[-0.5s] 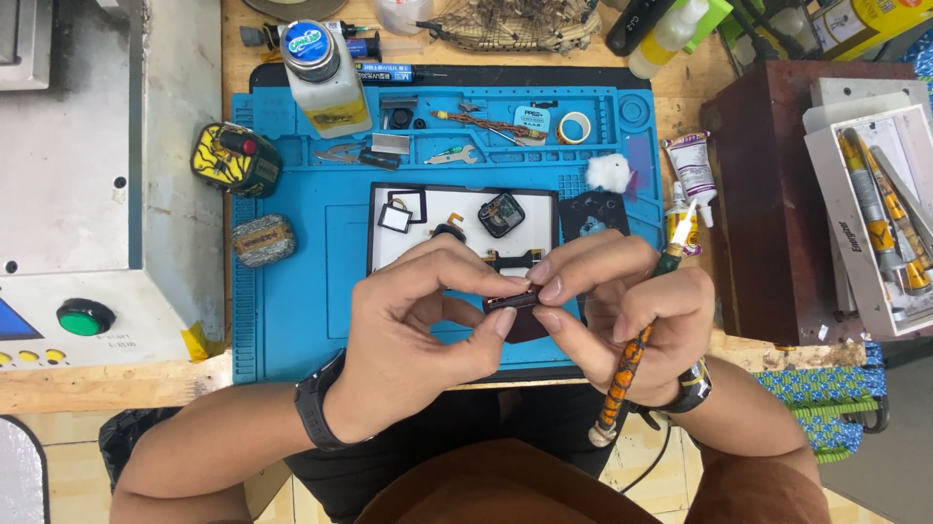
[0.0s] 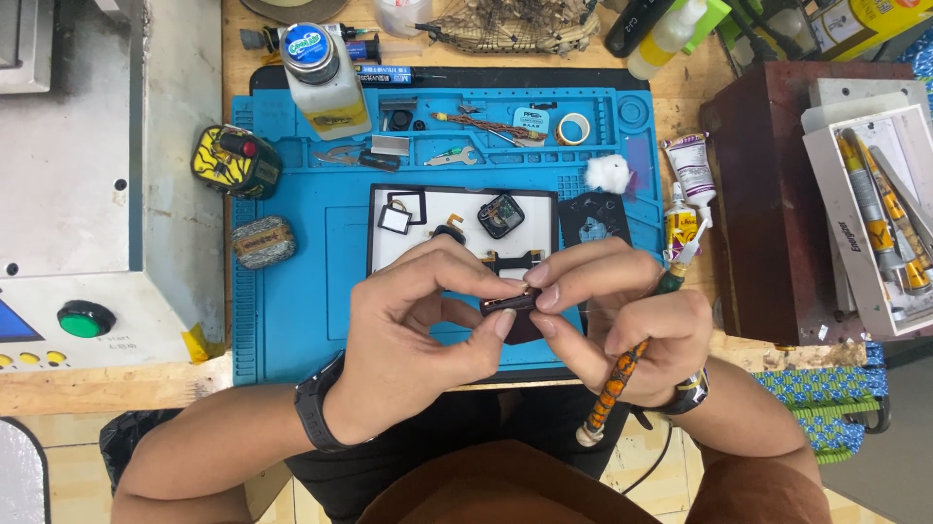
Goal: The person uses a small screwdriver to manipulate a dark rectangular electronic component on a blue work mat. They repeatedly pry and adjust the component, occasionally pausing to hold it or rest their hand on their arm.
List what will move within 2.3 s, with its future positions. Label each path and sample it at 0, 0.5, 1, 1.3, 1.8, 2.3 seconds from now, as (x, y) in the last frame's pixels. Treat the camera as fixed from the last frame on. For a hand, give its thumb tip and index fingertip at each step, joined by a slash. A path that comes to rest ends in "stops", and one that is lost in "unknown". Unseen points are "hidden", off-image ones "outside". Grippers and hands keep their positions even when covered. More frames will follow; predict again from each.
orange patterned precision tool: (640, 345) (641, 349) (648, 339) (642, 336) (639, 326) (674, 305)
left hand: (511, 316)/(514, 294) (511, 318)/(513, 292) (519, 323)/(519, 294) (522, 320)/(519, 293) (519, 314)/(517, 290) (507, 289)/(504, 267)
right hand: (546, 323)/(609, 346) (548, 333)/(607, 354) (552, 326)/(621, 342) (550, 321)/(616, 335) (546, 311)/(610, 324) (651, 275)/(646, 242)

